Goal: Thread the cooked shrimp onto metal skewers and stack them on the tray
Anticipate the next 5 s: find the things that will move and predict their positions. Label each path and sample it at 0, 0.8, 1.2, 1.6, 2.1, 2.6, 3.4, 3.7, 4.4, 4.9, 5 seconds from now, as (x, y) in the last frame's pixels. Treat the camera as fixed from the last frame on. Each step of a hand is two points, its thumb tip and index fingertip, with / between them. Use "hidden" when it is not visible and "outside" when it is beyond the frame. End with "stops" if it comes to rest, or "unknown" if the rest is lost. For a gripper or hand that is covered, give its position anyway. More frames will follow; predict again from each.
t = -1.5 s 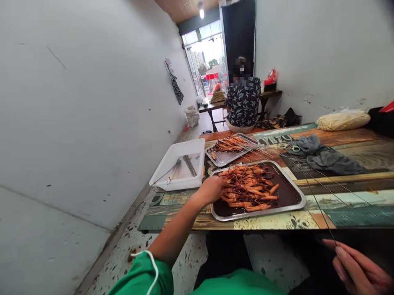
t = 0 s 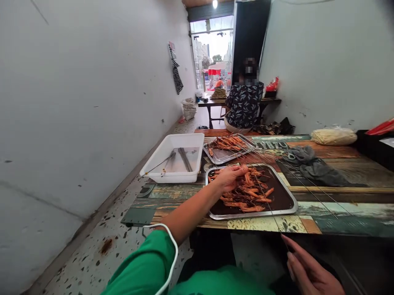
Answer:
thin metal skewer: hidden (281, 208) (274, 220) (274, 220) (275, 220) (274, 220) (267, 211) (268, 209) (270, 210) stops
cooked orange shrimp: (242, 170) (245, 172) (247, 172) (247, 171) (247, 170) (247, 170) (249, 172) stops
left hand: (251, 168)/(247, 172) (245, 171)/(244, 170) (247, 171)/(247, 169) (249, 171)/(246, 169) (249, 172)/(247, 170) (250, 174)/(250, 174) (256, 177)/(253, 178) stops

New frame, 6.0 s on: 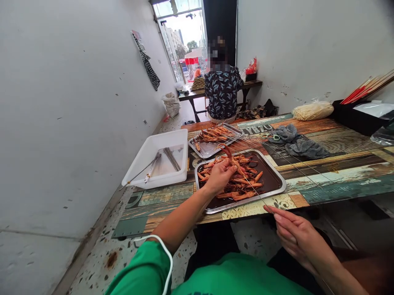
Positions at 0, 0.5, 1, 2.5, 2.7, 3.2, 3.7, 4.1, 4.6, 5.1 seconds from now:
left hand: (240, 166)/(240, 167) (239, 165)/(238, 166) (241, 167)/(240, 168) (245, 170)/(244, 173) stops

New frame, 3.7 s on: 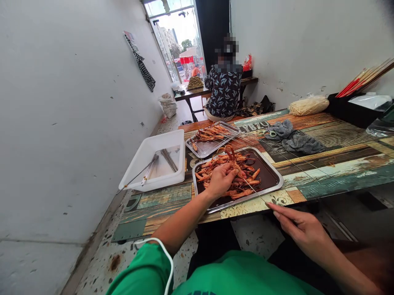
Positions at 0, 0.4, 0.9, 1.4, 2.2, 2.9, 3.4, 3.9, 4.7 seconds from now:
left hand: (242, 170)/(241, 173) (239, 167)/(238, 170) (239, 167)/(239, 169) (240, 168)/(240, 170) (238, 165)/(237, 166) (240, 166)/(239, 168) (240, 167)/(240, 170) (234, 161)/(237, 160) (236, 166)/(237, 167)
right hand: (275, 215)/(265, 205) (277, 209)/(264, 202) (274, 210)/(261, 203) (271, 212)/(262, 201) (270, 207)/(260, 197) (269, 206)/(258, 197) (266, 199)/(255, 194) (267, 199)/(254, 192) (266, 207)/(257, 197)

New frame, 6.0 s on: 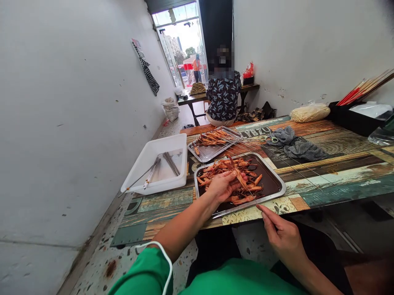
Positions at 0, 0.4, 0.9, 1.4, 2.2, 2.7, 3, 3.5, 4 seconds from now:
thin metal skewer: (253, 199) (252, 197) (253, 197) (264, 194) (276, 189) (280, 190) (273, 189) (284, 189) (281, 191)
cooked orange shrimp: (240, 178) (241, 179) (241, 179) (241, 170) (254, 170) (260, 171) (256, 172) (261, 172) (259, 173)
left hand: (236, 172)/(240, 173) (238, 174)/(242, 175) (238, 173)/(242, 175) (230, 167)/(234, 168) (233, 169)/(234, 165) stops
right hand: (264, 216)/(256, 205) (261, 212)/(253, 201) (259, 207)/(251, 200) (282, 216)/(272, 201) (291, 197)/(279, 193) (295, 203)/(282, 198) (290, 202)/(276, 194) (303, 205)/(292, 199) (296, 205)/(285, 199)

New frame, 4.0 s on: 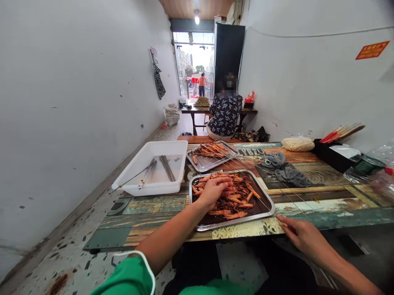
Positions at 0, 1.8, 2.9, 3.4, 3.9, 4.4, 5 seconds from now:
thin metal skewer: (270, 211) (270, 176) (246, 156) hidden hidden hidden hidden
cooked orange shrimp: (252, 191) (246, 157) (219, 151) hidden hidden hidden hidden
thin metal skewer: hidden hidden hidden hidden (288, 194) (286, 224) (275, 223)
cooked orange shrimp: hidden hidden hidden hidden hidden (211, 181) (234, 183)
left hand: (230, 185)/(232, 181) (234, 185)/(236, 183) (230, 182)/(233, 178) (227, 179)/(229, 175) (213, 183)/(214, 183) (205, 192)/(206, 193) (234, 188)/(231, 191)
right hand: (283, 226)/(274, 220) (275, 179)/(270, 180) (256, 157)/(256, 157) (286, 198)/(289, 200) (295, 211)/(297, 214) (294, 244)/(294, 240) unknown

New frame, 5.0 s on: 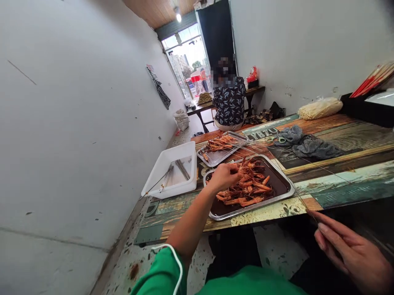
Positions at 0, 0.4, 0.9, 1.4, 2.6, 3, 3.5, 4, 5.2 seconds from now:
thin metal skewer: (294, 203) (286, 204) (306, 196) (267, 200) (269, 203) (268, 202) (271, 202) stops
cooked orange shrimp: (241, 170) (241, 164) (235, 162) (237, 166) (237, 166) (239, 166) (241, 166) stops
left hand: (242, 175)/(241, 179) (244, 169)/(244, 174) (233, 159)/(236, 156) (237, 162)/(237, 159) (238, 159)/(234, 165) (242, 163)/(238, 164) (243, 167)/(240, 164) (242, 167)/(241, 163) (246, 167)/(245, 163)

